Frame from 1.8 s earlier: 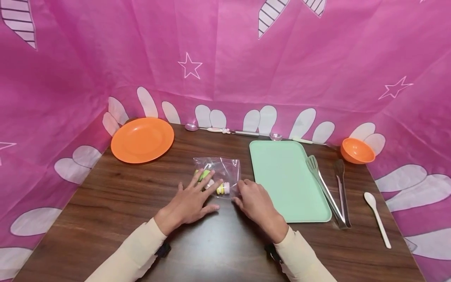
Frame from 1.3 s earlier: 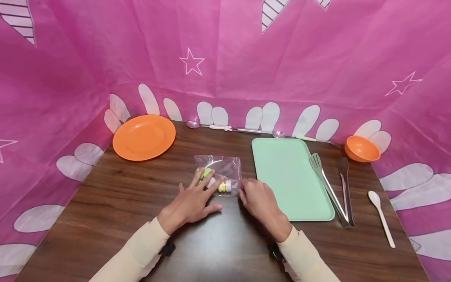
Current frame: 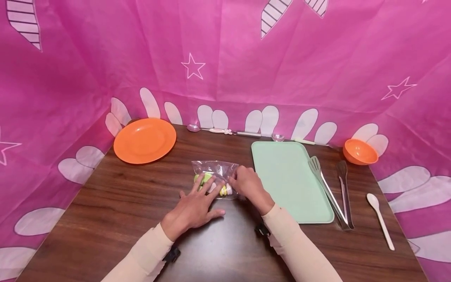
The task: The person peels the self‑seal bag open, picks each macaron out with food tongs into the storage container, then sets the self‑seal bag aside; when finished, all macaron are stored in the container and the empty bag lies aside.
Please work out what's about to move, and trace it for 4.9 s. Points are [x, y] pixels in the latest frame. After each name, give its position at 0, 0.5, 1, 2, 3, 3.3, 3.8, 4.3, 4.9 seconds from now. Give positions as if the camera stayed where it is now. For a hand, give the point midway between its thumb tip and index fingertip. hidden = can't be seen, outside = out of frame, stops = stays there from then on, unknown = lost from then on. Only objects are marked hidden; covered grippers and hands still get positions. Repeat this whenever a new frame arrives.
metal food tongs: [338, 193] [338, 193] [338, 193] [338, 193] [338, 193] [338, 193] [338, 193] [335, 189] [332, 185]
left hand: [228, 198] [227, 199] [226, 199] [226, 199] [225, 198] [209, 179] [206, 178] [202, 172] [201, 174]
right hand: [237, 183] [243, 180] [248, 177] [251, 164] [256, 183] [258, 187] [283, 196] [343, 188] [341, 189]

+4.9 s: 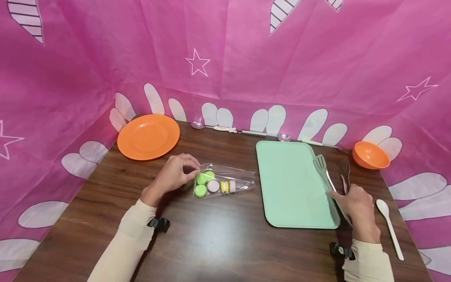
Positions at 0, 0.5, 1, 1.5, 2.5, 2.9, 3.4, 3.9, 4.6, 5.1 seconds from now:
metal food tongs: [340, 189] [323, 174] [276, 190] [260, 190] [301, 165] [277, 187] [277, 191] [278, 184] [257, 187] [284, 176]
pale pink macaron: [233, 186] [233, 186] [233, 186] [233, 185] [267, 151] stops
yellow macaron: [225, 187] [225, 187] [225, 187] [225, 187] [225, 187] [225, 187] [225, 187] [225, 187] [231, 183] [258, 165]
right hand: [349, 194] [337, 184] [288, 198] [274, 197] [309, 175] [291, 194] [292, 199] [294, 193] [270, 192] [295, 184]

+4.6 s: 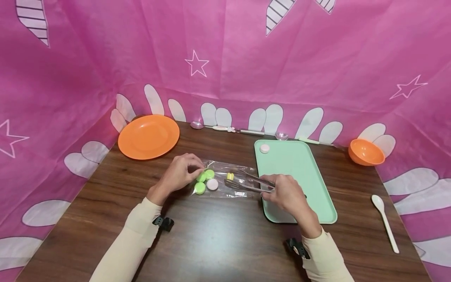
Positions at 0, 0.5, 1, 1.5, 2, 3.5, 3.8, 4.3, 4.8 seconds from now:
metal food tongs: [256, 184] [281, 173] [305, 164] [282, 183] [252, 186] [299, 169] [295, 169] [268, 183] [241, 185]
yellow macaron: [230, 178] [256, 162] [283, 151] [285, 144] stops
pale pink macaron: [212, 184] [212, 184] [212, 184] [212, 184] [212, 184] [274, 154] stops
right hand: [268, 189] [293, 180] [316, 171] [295, 189] [264, 191] [311, 176] [308, 178] [278, 188] [253, 188]

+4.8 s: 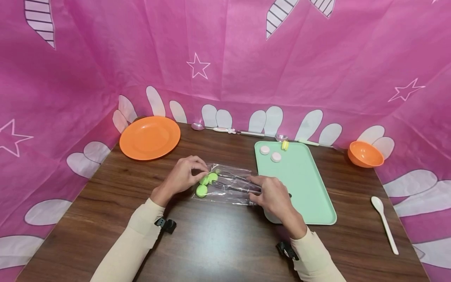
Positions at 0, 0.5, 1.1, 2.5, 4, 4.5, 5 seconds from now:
metal food tongs: [241, 186] [255, 181] [317, 168] [243, 186] [281, 181] [243, 188] [233, 194]
green macaron: [213, 178] [226, 173] [293, 153] [288, 158] stops
green macaron: [204, 181] [204, 181] [204, 181] [213, 180] [273, 168] stops
right hand: [253, 188] [267, 185] [328, 175] [254, 189] [295, 187] [256, 192] [243, 194]

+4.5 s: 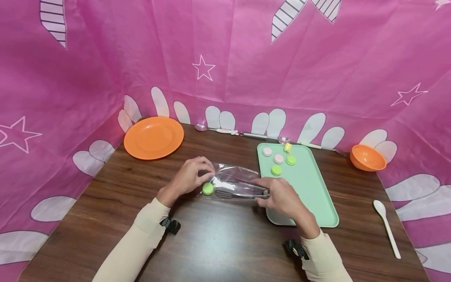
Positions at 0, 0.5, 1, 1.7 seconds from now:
metal food tongs: [246, 189] [236, 195] [247, 190] hidden
green macaron: [208, 189] [204, 188] [216, 184] hidden
right hand: [259, 193] [246, 195] [259, 193] unknown

